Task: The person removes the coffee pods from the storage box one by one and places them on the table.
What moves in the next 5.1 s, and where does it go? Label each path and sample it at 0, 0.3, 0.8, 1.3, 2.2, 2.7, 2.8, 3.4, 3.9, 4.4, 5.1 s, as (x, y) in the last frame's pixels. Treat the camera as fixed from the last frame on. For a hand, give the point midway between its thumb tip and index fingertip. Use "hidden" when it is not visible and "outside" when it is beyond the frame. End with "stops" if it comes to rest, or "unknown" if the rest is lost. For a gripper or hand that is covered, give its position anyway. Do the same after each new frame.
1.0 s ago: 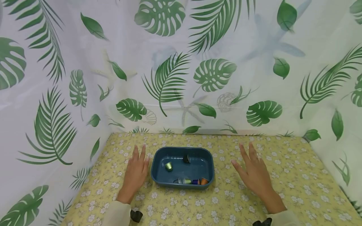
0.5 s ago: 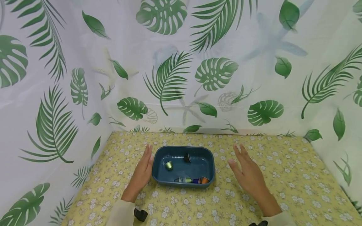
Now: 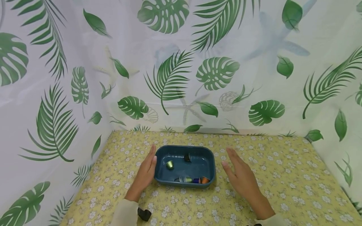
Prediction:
right hand: (226, 151) (223, 152) (216, 155) (207, 161) (200, 173) (200, 177) (200, 177) (202, 175) (199, 171) (197, 171) (198, 174)

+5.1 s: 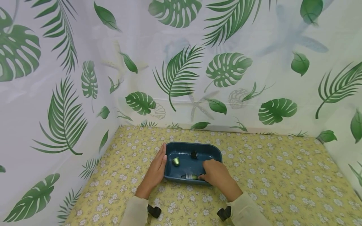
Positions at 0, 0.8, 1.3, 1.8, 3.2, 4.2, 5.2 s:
right hand: (205, 172) (203, 174) (202, 172) (200, 171) (203, 168) (203, 163) (209, 162)

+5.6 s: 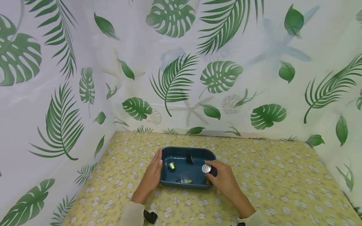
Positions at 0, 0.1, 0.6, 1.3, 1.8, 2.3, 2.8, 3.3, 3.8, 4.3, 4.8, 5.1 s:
purple coffee pod: (207, 169) (208, 168) (213, 167) (222, 163) (225, 163) (226, 164) (226, 165) (225, 167) (224, 168) stops
right hand: (209, 164) (210, 164) (215, 162) (222, 159) (225, 159) (226, 160) (226, 160) (225, 162) (225, 163) stops

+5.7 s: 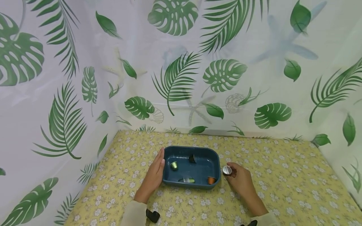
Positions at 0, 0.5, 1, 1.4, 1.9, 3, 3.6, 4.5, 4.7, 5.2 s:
right hand: (229, 164) (235, 165) (233, 162) (227, 163) (217, 166) (209, 176) (208, 174) stops

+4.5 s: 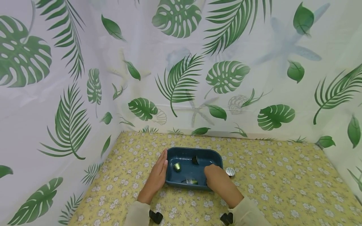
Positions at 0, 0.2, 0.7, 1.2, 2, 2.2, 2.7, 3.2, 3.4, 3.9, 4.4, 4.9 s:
orange coffee pod: hidden hidden hidden hidden (205, 173) (206, 172) (208, 170) (211, 170) (212, 170) (216, 170) (223, 170) (227, 171)
right hand: (211, 175) (210, 175) (210, 174) (211, 174) (207, 170) (207, 168) (208, 166) (211, 166) (212, 166) (215, 165) (221, 163) (226, 166)

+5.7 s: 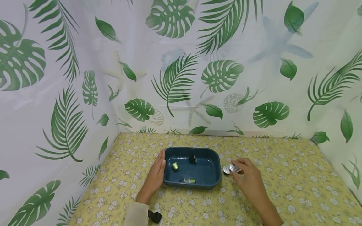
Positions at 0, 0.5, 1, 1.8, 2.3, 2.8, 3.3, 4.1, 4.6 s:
right hand: (232, 163) (235, 162) (237, 162) (238, 164) (238, 164) (238, 165) (238, 166) (242, 166) (243, 162)

